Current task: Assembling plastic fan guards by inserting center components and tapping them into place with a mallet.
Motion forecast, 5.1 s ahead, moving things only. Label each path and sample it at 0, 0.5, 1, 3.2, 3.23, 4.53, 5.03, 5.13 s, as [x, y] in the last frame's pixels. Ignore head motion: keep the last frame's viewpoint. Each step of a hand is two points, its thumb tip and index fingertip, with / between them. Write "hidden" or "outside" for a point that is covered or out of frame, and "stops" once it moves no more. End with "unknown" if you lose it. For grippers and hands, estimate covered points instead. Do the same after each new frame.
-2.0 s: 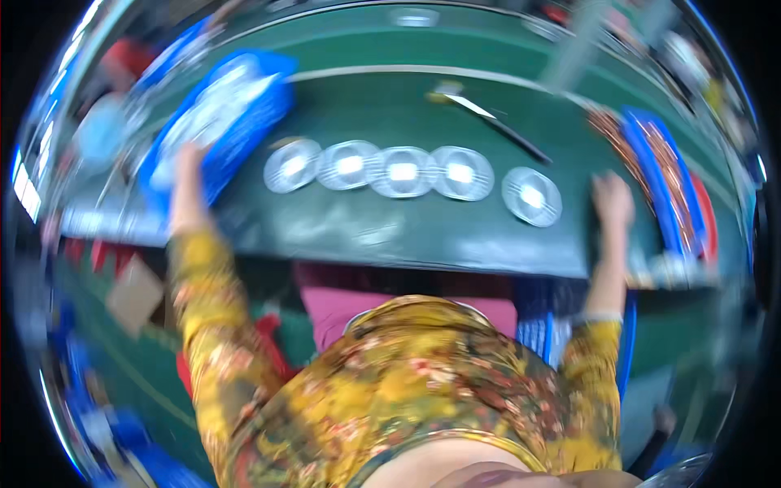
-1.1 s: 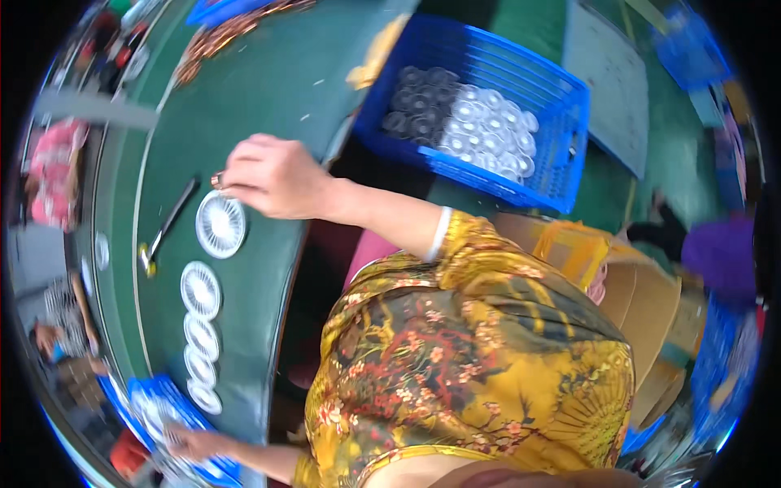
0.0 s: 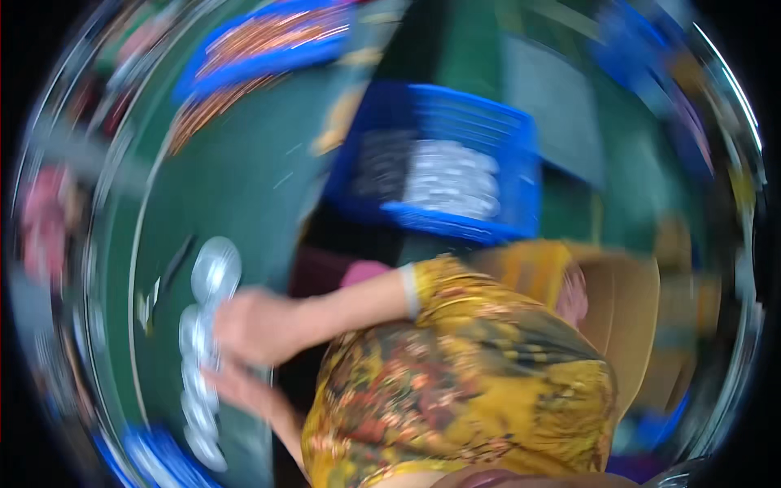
white round fan guard: hidden [251, 228] [269, 185] [213, 278] [213, 278] [184, 301] stops
white round fan guard: hidden hidden hidden hidden hidden [150, 454] [183, 303] [188, 295]
small copper ring: hidden hidden hidden hidden hidden hidden [210, 233] [206, 269]
left hand: [222, 357]/[207, 352] [244, 251]/[248, 245] [253, 205]/[250, 203] [225, 246]/[199, 235] [212, 256]/[186, 247] [153, 451]/[151, 460] [180, 325]/[184, 316] [181, 314]/[188, 303]
right hand: [238, 352]/[243, 343] [251, 250]/[260, 242] [267, 202]/[273, 187] [260, 101]/[273, 96] [263, 97]/[276, 91] [260, 132]/[272, 124] [225, 243]/[213, 238] [219, 275]/[208, 272]

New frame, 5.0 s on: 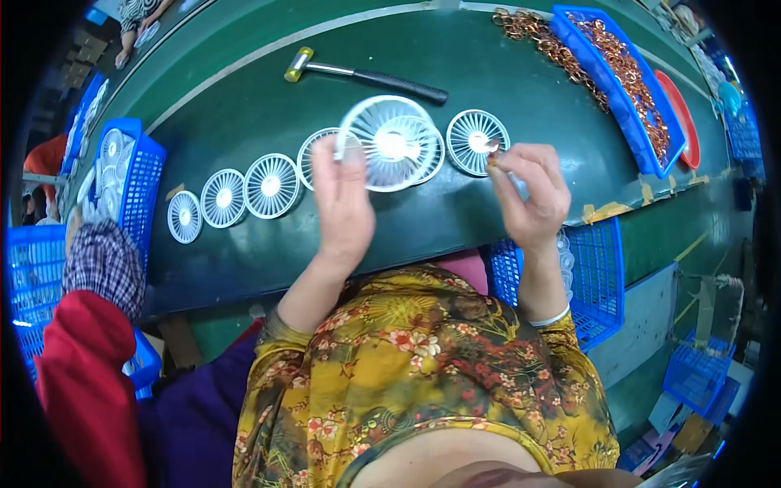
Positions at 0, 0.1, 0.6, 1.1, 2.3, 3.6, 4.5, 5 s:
yellow-headed mallet with black grip: [366, 76] [366, 76] [366, 76] [366, 76] [610, 181] [442, 192] [389, 212] [348, 190]
white round fan guard: [477, 142] [477, 142] [477, 142] [477, 142] [477, 146] [460, 156] stops
white round fan guard: [415, 152] [415, 152] [415, 152] [415, 152] [415, 152] [388, 164] [398, 146] [398, 146]
white round fan guard: [272, 185] [272, 185] [272, 185] [272, 185] [272, 185] [272, 185] [276, 180] [301, 182]
white round fan guard: [388, 143] [413, 152] [417, 158] [402, 189] [195, 167] stops
small copper ring: [493, 149] [462, 168] [429, 164] [413, 193] hidden hidden hidden hidden
left hand: [350, 146]/[357, 141] [376, 149]/[384, 145] [411, 168]/[393, 141] [412, 196]/[395, 156] [482, 174]/[480, 90] [397, 194]/[376, 94] [294, 207]/[253, 128] [306, 206]/[244, 133]
right hand: [487, 168]/[496, 160] [459, 184]/[467, 178] [433, 176]/[442, 160] [446, 188]/[428, 156] [606, 252]/[607, 216] [492, 240]/[485, 208] [453, 246]/[440, 218] [407, 224]/[394, 193]

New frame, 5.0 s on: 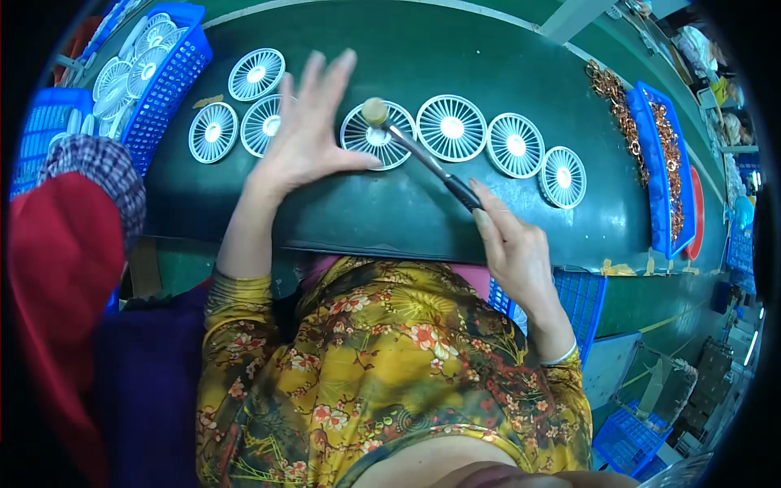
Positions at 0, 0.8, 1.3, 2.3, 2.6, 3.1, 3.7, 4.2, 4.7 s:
yellow-headed mallet with black grip: [430, 162] [373, 179] [376, 219] [421, 121] [365, 157] [490, 156] outside [487, 41] [533, 80]
white round fan guard: [377, 134] [421, 47] [421, 47] [421, 47] [421, 47] [421, 47] hidden hidden hidden
white round fan guard: [267, 126] [337, 141] [364, 69] [364, 69] [364, 69] [364, 69] hidden hidden hidden
white round fan guard: [256, 74] [256, 74] [256, 74] [311, 110] [323, 123] [363, 107] hidden hidden hidden
left hand: [372, 161]/[346, 57] [365, 171]/[293, 89] [275, 134]/[253, 98] [335, 131]/[293, 79] [347, 146]/[291, 81] [404, 150]/[367, 61] [408, 34]/[385, 12] [422, 13]/outside outside
right hand: [479, 218]/[477, 183] [444, 217]/[435, 181] [445, 252]/[434, 228] [479, 181]/[470, 155] [421, 193]/[420, 169] [512, 208]/[532, 204] [497, 38]/[512, 51] [516, 72]/[532, 71] [564, 87]/[567, 94]

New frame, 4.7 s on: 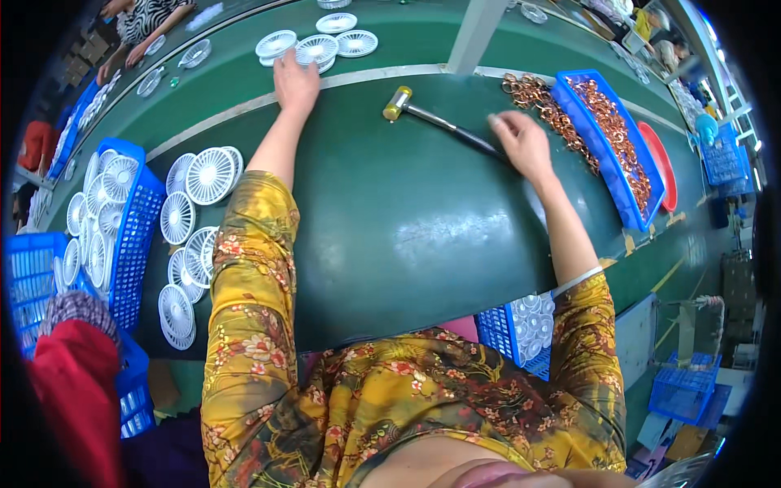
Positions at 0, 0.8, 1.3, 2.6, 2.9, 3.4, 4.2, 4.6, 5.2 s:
white round fan guard: [210, 176] [219, 166] [234, 181] [426, 273] [405, 251] [403, 241] stops
white round fan guard: [212, 256] [212, 256] [212, 256] [212, 256] [212, 256] [212, 256] [325, 252] [397, 251] [399, 247]
small copper ring: hidden [472, 181] [451, 224] [410, 259] [407, 246] hidden hidden hidden hidden
small copper ring: hidden hidden hidden hidden hidden hidden [509, 192] [402, 252] [406, 246]
left hand: [314, 63]/[293, 47] [236, 156]/[199, 144] [241, 186]/[212, 166] [408, 267]/[404, 234] [402, 250]/[388, 223] [371, 256]/[338, 211] [309, 247]/[299, 251] [371, 244]/[369, 244] [382, 245]/[370, 231]
right hand: [492, 120]/[498, 123] [473, 190]/[475, 185] [450, 239]/[454, 230] [418, 283]/[414, 258] [544, 139]/[551, 128] [559, 146]/[557, 153] [507, 205]/[516, 203] [408, 266]/[409, 261] [408, 260]/[411, 255]

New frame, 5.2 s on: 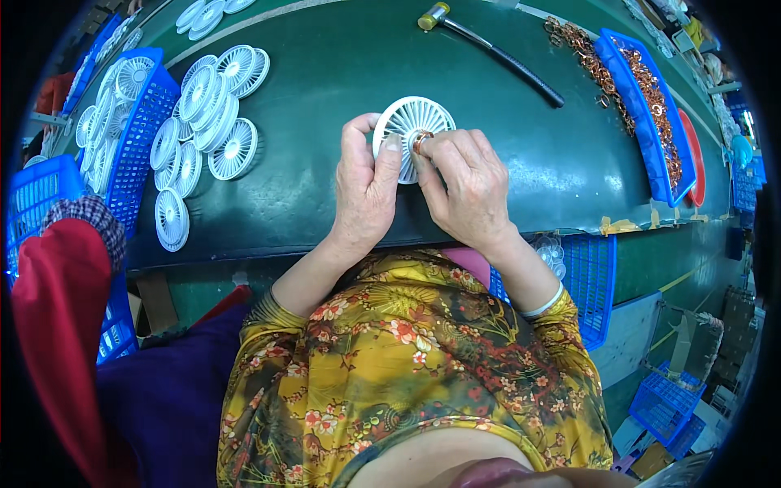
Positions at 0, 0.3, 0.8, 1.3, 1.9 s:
white round fan guard: [414, 139] [415, 132] [431, 169] [444, 160] [375, 129]
small copper ring: [421, 142] [427, 137] [436, 155] [445, 174] hidden
left hand: [394, 139]/[384, 126] [411, 157]/[394, 138] [431, 168]/[432, 129] [438, 173]/[431, 137] [384, 142]/[367, 102]
right hand: [423, 158]/[426, 151] [426, 156]/[432, 148] [439, 187]/[433, 159] [451, 160]/[448, 135] [594, 97]/[603, 101]

